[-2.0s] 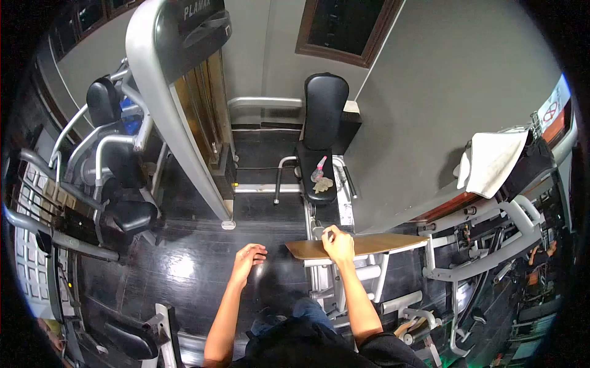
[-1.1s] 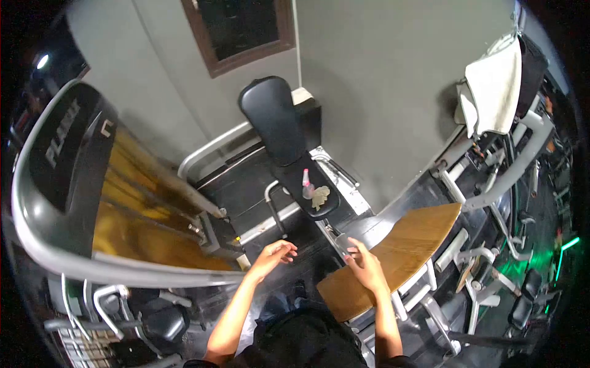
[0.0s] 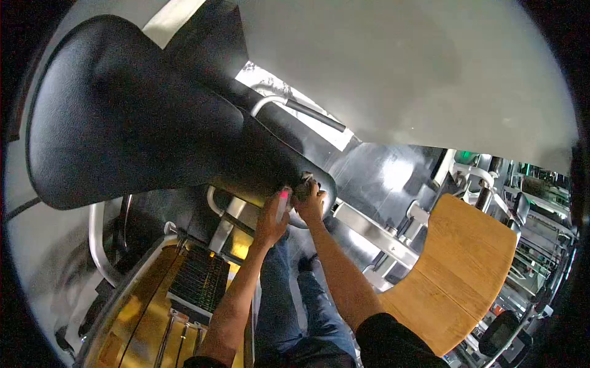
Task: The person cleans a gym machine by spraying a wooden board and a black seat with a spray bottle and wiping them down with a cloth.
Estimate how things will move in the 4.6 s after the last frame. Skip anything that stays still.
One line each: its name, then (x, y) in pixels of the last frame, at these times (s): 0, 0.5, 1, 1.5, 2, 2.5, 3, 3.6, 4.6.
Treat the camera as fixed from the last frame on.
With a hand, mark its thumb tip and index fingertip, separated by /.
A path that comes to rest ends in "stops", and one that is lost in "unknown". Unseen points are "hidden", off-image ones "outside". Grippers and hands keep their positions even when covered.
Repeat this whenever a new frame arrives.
clear spray bottle with pink nozzle: (282, 206) (290, 216) (432, 325) (476, 331) (482, 297) (492, 289) (499, 271) (511, 232) (517, 217)
beige cleaning cloth: (305, 188) (330, 242) (448, 315) (484, 326) (491, 297) (493, 301) (492, 301) (486, 280) (498, 271)
left hand: (285, 210)/(281, 188) (293, 221)/(295, 198) (440, 321)/(457, 309) (490, 322)/(497, 311) (499, 286)/(497, 277) (508, 278)/(500, 275) (511, 263)/(503, 261) (515, 237)/(509, 234) (518, 232)/(511, 228)
right hand: (294, 196)/(314, 179) (349, 228)/(334, 224) (461, 313)/(452, 295) (489, 326)/(493, 308) (491, 293)/(499, 282) (494, 297)/(505, 281) (496, 293)/(500, 281) (489, 275)/(489, 271) (498, 268)/(494, 276)

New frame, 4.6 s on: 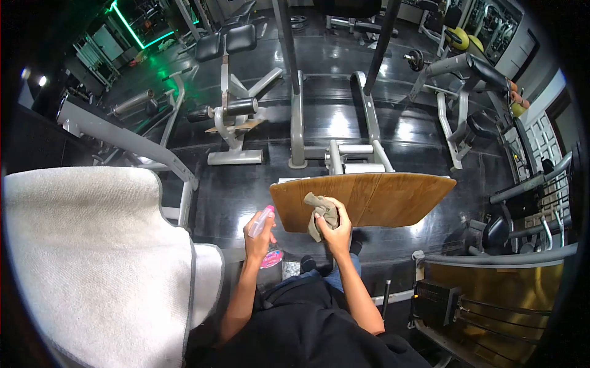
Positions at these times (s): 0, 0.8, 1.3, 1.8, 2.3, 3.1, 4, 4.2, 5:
clear spray bottle with pink nozzle: (266, 239) (260, 239) (262, 238) (263, 238) (264, 237) (266, 231) (288, 207) (286, 207) (287, 203)
beige cleaning cloth: (322, 214) (281, 194) (280, 202) (295, 194) (311, 201) (327, 193) (309, 195) (327, 199) (358, 192)
left hand: (270, 211)/(274, 218) (262, 211)/(266, 214) (265, 210)/(269, 213) (265, 211)/(270, 214) (266, 210)/(270, 212) (269, 204)/(273, 207) (292, 178)/(296, 175) (291, 181)/(295, 178) (292, 186)/(296, 179)
right hand: (318, 213)/(326, 198) (279, 203)/(280, 186) (286, 210)/(273, 196) (295, 196)/(296, 179) (312, 202)/(313, 189) (325, 192)/(331, 180) (305, 197)/(310, 184) (326, 197)/(331, 185) (359, 186)/(367, 180)

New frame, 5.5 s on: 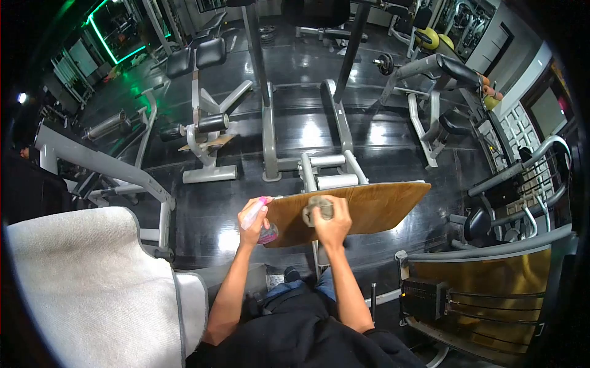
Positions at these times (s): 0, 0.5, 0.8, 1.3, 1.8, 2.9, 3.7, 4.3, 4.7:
clear spray bottle with pink nozzle: (262, 223) (262, 223) (265, 226) (300, 208) (303, 204) (304, 204) (344, 196) (353, 194) (353, 197)
beige cleaning cloth: (317, 210) (310, 212) (353, 204) (356, 205) (332, 210) (355, 204) (360, 203) (372, 204) (403, 198)
right hand: (319, 204)/(325, 197) (311, 208)/(316, 202) (359, 196)/(367, 192) (361, 199)/(369, 195) (334, 207)/(339, 199) (362, 194)/(367, 190) (361, 201)/(365, 191) (369, 200)/(374, 191) (402, 193)/(405, 186)

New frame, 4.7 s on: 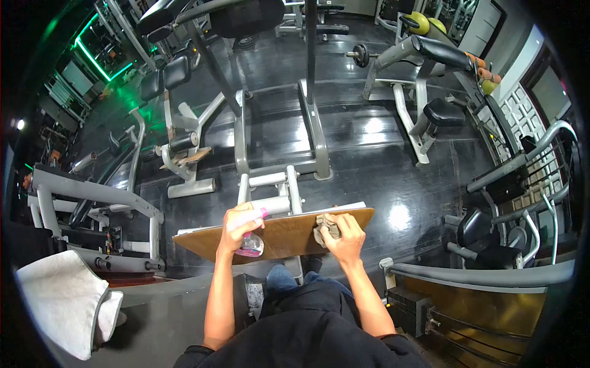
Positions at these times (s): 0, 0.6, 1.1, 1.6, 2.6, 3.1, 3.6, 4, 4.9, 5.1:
clear spray bottle with pink nozzle: (249, 234) (252, 235) (278, 233) (279, 231) (281, 231) (283, 230) (282, 231) (282, 232) (244, 237) (232, 239)
beige cleaning cloth: (325, 229) (336, 229) (320, 233) (311, 230) (359, 224) (349, 236) (355, 231) (349, 231) (311, 241) (339, 238)
left hand: (258, 221)/(259, 221) (262, 222)/(263, 221) (296, 222)/(296, 217) (296, 225)/(290, 220) (295, 226)/(291, 221) (296, 226)/(290, 221) (295, 227)/(290, 223) (294, 227)/(289, 223) (254, 238)/(253, 234) (241, 240)/(242, 235)
right hand: (324, 223)/(329, 215) (335, 223)/(340, 215) (317, 231)/(321, 220) (314, 224)/(319, 217) (367, 215)/(373, 212) (360, 225)/(364, 223) (369, 221)/(372, 220) (363, 220)/(367, 220) (323, 233)/(328, 231) (356, 227)/(358, 228)

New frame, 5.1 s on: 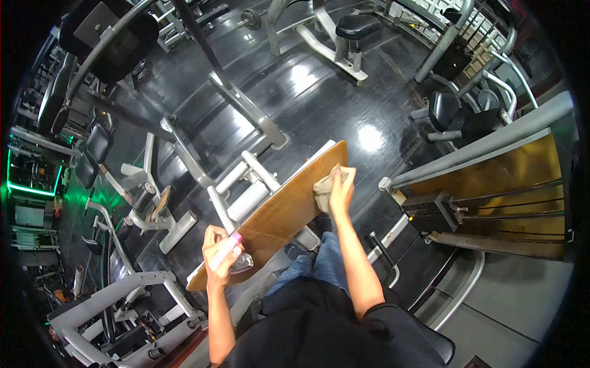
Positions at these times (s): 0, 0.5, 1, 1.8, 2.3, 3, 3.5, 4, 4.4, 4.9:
clear spray bottle with pink nozzle: (232, 255) (229, 259) (231, 260) (232, 260) (226, 273) (232, 296) (228, 304) (231, 305) (227, 306) (220, 317)
beige cleaning cloth: (329, 188) (306, 205) (286, 225) (300, 212) (278, 235) (276, 237) (253, 261) (257, 256) stops
left hand: (241, 250)/(239, 245) (236, 252)/(237, 248) (239, 251)/(236, 247) (243, 254)/(237, 248) (234, 269)/(233, 260) (233, 288)/(237, 287) (226, 295)/(232, 295) (228, 292)/(233, 294) (224, 296)/(231, 297) (216, 308)/(224, 309)
right hand: (338, 169)/(340, 168) (315, 187)/(320, 183) (289, 212)/(295, 206) (306, 196)/(311, 193) (283, 221)/(289, 215) (278, 222)/(285, 217) (253, 251)/(255, 245) (257, 242)/(261, 238) (250, 246)/(256, 240) (251, 245)/(255, 242)

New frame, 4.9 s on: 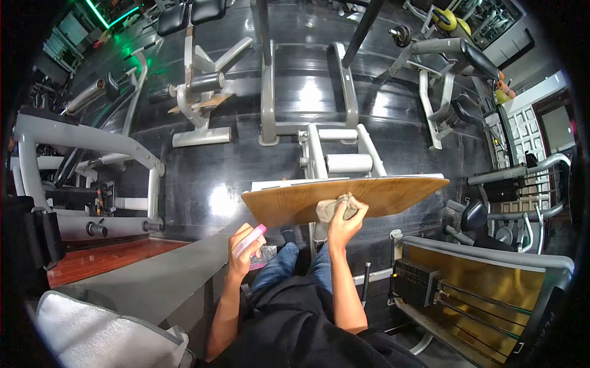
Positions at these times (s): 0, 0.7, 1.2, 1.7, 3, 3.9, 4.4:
clear spray bottle with pink nozzle: (254, 248) (248, 251) (241, 252) (240, 251) (239, 252) (252, 253) (264, 252)
beige cleaning cloth: (333, 209) (288, 212) (278, 212) (258, 215) (263, 223) (319, 219) (316, 223)
left hand: (261, 235)/(262, 242) (252, 237)/(256, 242) (243, 238)/(248, 242) (241, 237)/(246, 240) (240, 237)/(245, 239) (260, 244)/(260, 245) (270, 242)/(270, 244)
right hand: (340, 200)/(345, 200) (292, 203)/(300, 201) (282, 202)/(289, 199) (258, 206)/(265, 202) (261, 222)/(264, 218) (325, 208)/(331, 207) (324, 212)/(328, 212)

